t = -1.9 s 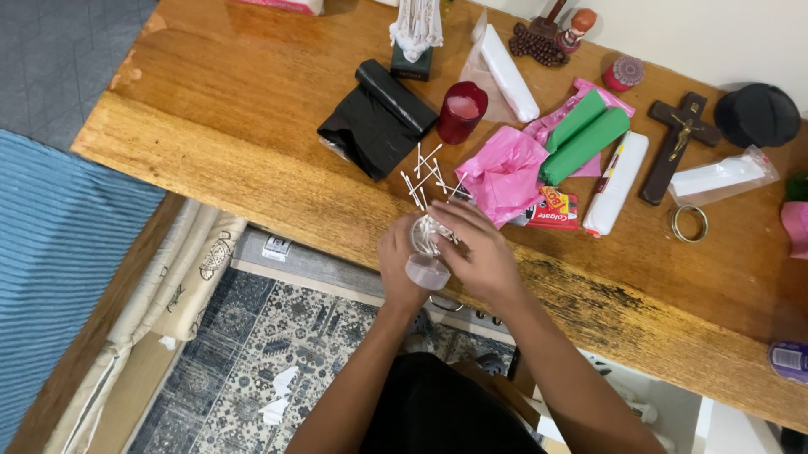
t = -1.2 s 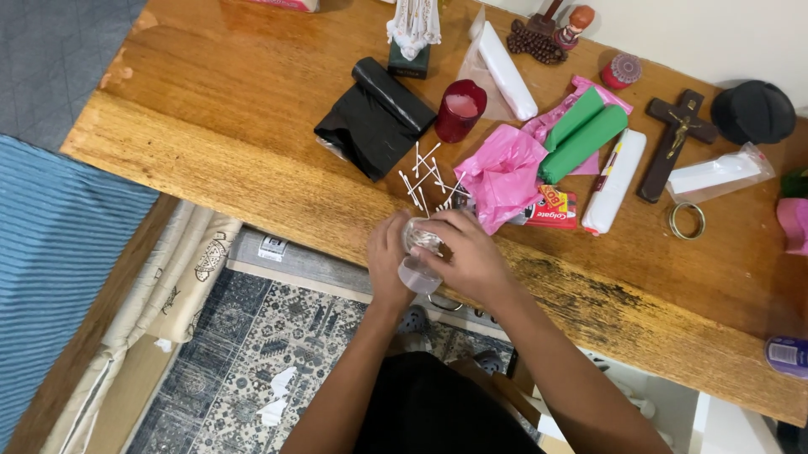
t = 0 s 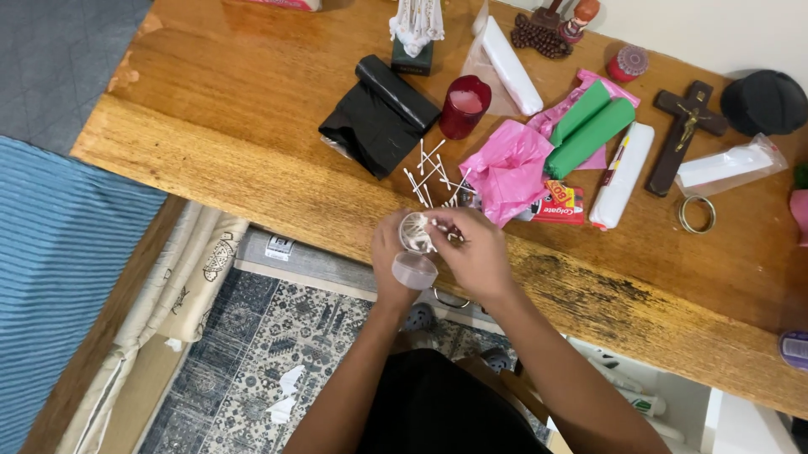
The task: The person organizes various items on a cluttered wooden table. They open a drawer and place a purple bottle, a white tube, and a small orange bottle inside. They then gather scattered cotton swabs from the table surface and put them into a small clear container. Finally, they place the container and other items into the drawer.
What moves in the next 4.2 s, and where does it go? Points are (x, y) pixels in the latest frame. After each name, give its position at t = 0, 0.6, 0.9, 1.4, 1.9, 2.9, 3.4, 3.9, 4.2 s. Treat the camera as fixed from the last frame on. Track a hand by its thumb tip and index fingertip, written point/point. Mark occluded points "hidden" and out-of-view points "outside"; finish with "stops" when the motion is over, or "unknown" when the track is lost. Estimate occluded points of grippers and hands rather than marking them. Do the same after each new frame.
right hand: (429, 232)/(429, 215) (428, 252)/(427, 233) (420, 261)/(426, 236) (429, 248)/(426, 221) (426, 239)/(433, 218) (438, 229)/(441, 220) (427, 242)/(425, 227) (446, 232)/(456, 205) (445, 233)/(450, 208)

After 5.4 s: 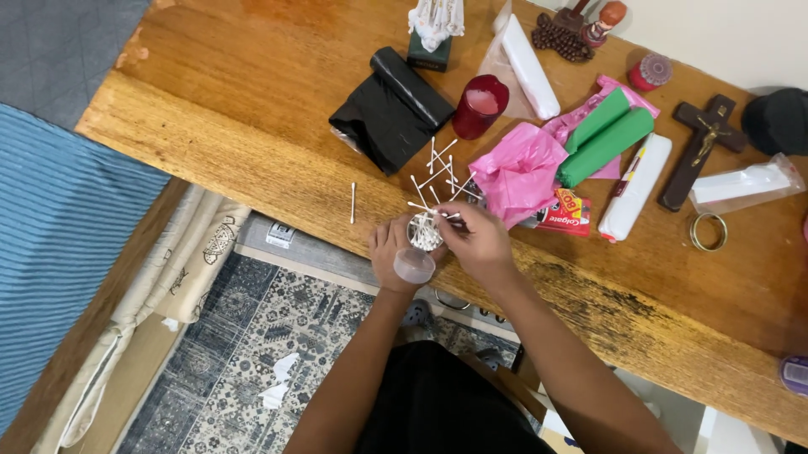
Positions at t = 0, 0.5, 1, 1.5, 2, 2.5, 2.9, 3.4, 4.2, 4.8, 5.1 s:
small bunch of white cotton swabs: (432, 212) (436, 218) (449, 229) (436, 231) (435, 230) (432, 228) hidden hidden hidden hidden hidden
left hand: (449, 242)/(409, 214) (448, 239)/(408, 213) (446, 239)/(407, 212) (446, 238)/(414, 213) (456, 246)/(416, 216) (440, 240)/(414, 213) (438, 239)/(416, 213) (450, 243)/(412, 214) (430, 235)/(414, 212) stops
right hand: (435, 220)/(436, 209) (448, 228)/(447, 221) (457, 236)/(459, 224) (444, 235)/(444, 224) (444, 235)/(444, 223) (440, 240)/(443, 228) (432, 247)/(429, 239) (440, 237)/(441, 222) (422, 233)/(431, 220) (421, 229)/(433, 220) (425, 233)/(431, 227)

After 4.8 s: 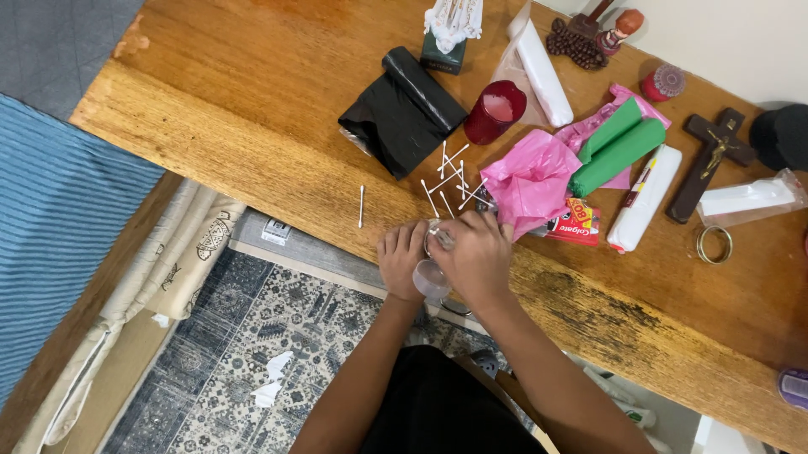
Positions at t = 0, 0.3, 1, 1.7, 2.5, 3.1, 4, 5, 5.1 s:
small clear flip-lid container: (439, 241) (438, 240) (438, 241) (434, 240) (436, 241) (439, 244) (434, 337) (446, 392) (445, 389)
left hand: (437, 243)/(424, 219) (439, 244)/(421, 218) (457, 250)/(420, 220) (452, 247)/(417, 217) (439, 244)/(418, 218) (449, 247)/(421, 222) (462, 346)/(411, 321) (483, 403)/(422, 376) (475, 396)/(419, 375)
right hand: (431, 239)/(444, 230) (435, 244)/(442, 238) (458, 252)/(465, 245) (449, 250)/(451, 239) (430, 240)/(437, 231) (454, 257)/(456, 241) (455, 374)/(435, 357) (464, 407)/(464, 396) (467, 406)/(460, 392)

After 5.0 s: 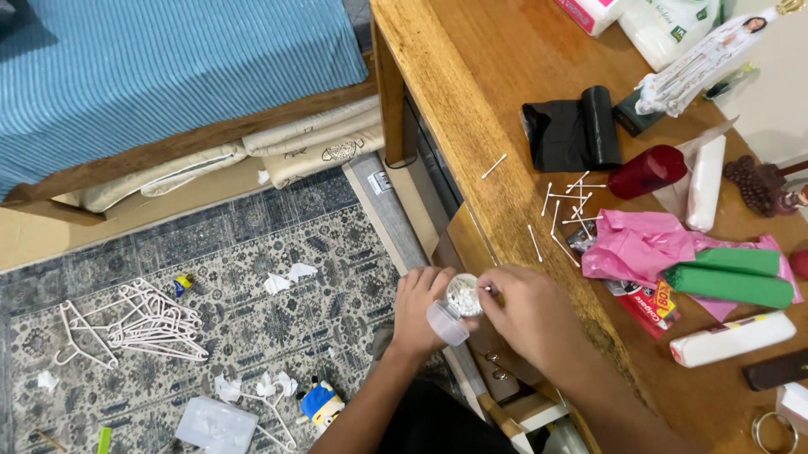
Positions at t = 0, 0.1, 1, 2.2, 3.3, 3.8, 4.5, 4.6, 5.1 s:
small clear flip-lid container: (462, 296) (464, 291) (527, 241) (498, 267) (526, 254) (517, 255) (511, 256) (511, 256) (529, 249)
bunch of white cotton swabs: (581, 218) (581, 218) (586, 225) (509, 253) (542, 240) (531, 239) (527, 243) (525, 244) (545, 243)
left hand: (483, 323)/(452, 274) (482, 314)/(455, 266) (539, 262)/(525, 217) (511, 294)/(499, 239) (541, 284)/(526, 229) (533, 280)/(513, 229) (535, 279)/(509, 231) (538, 277)/(516, 230) (551, 263)/(542, 228)
right hand: (481, 295)/(484, 293) (483, 297)/(483, 289) (588, 242)/(595, 224) (516, 270)/(520, 254) (539, 259)/(551, 248) (531, 251)/(533, 232) (521, 255)/(520, 241) (519, 256)/(518, 242) (535, 245)/(540, 231)

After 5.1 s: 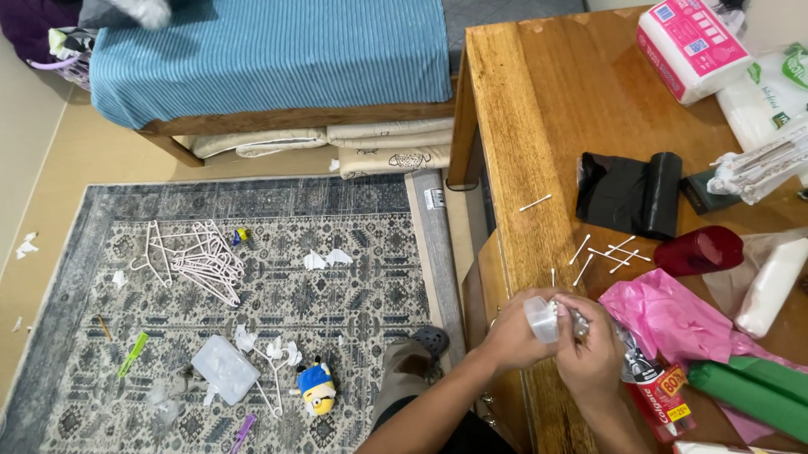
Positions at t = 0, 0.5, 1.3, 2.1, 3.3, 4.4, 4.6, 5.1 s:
small clear flip-lid container: (550, 315) (555, 318) (521, 297) (518, 306) (514, 297) (511, 307) (521, 316) (561, 290)
white cotton swab: (558, 298) (558, 298) (558, 298) (559, 297) (526, 287) hidden hidden hidden
left hand: (569, 337)/(571, 300) (566, 348)/(570, 304) (536, 325)/(521, 279) (532, 332)/(517, 283) (532, 325)/(515, 270) (523, 335)/(508, 288) (533, 342)/(523, 298) (574, 312)/(562, 264)
right hand: (557, 313)/(566, 300) (596, 308)/(588, 290) (585, 282)/(593, 272) (561, 311)/(570, 303) (528, 300)/(528, 281) (573, 305)/(587, 276) (601, 308)/(603, 294) (606, 290)/(608, 276)

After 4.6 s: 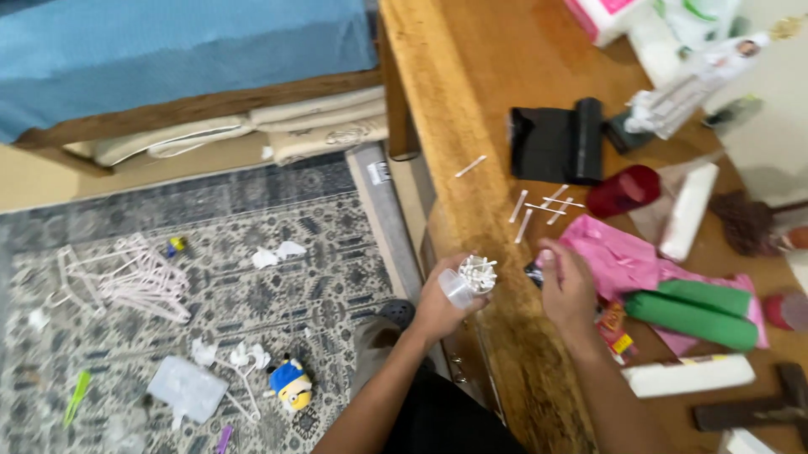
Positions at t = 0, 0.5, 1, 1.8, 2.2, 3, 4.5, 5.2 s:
small clear flip-lid container: (473, 276) (509, 244) (511, 236) (505, 242) (504, 248) (491, 243) (523, 214) (519, 215)
pair of white cotton swabs: (521, 216) (521, 216) (521, 216) (533, 189) (525, 213) (494, 230) hidden hidden
pair of white cotton swabs: (553, 209) (553, 209) (553, 209) (553, 209) (553, 209) (553, 209) (564, 191) (549, 191)
left hand: (487, 300)/(473, 258) (524, 263)/(507, 218) (532, 255)/(500, 217) (523, 258)/(496, 229) (527, 266)/(491, 231) (510, 265)/(486, 229) (548, 235)/(512, 195) (539, 229)/(508, 197)
right hand: (546, 255)/(547, 241) (549, 237)/(549, 223) (550, 212)/(551, 207) (527, 201)/(540, 194) (530, 214)/(527, 203) (499, 256)/(495, 238) (566, 206)/(571, 205) (542, 197)/(545, 190)

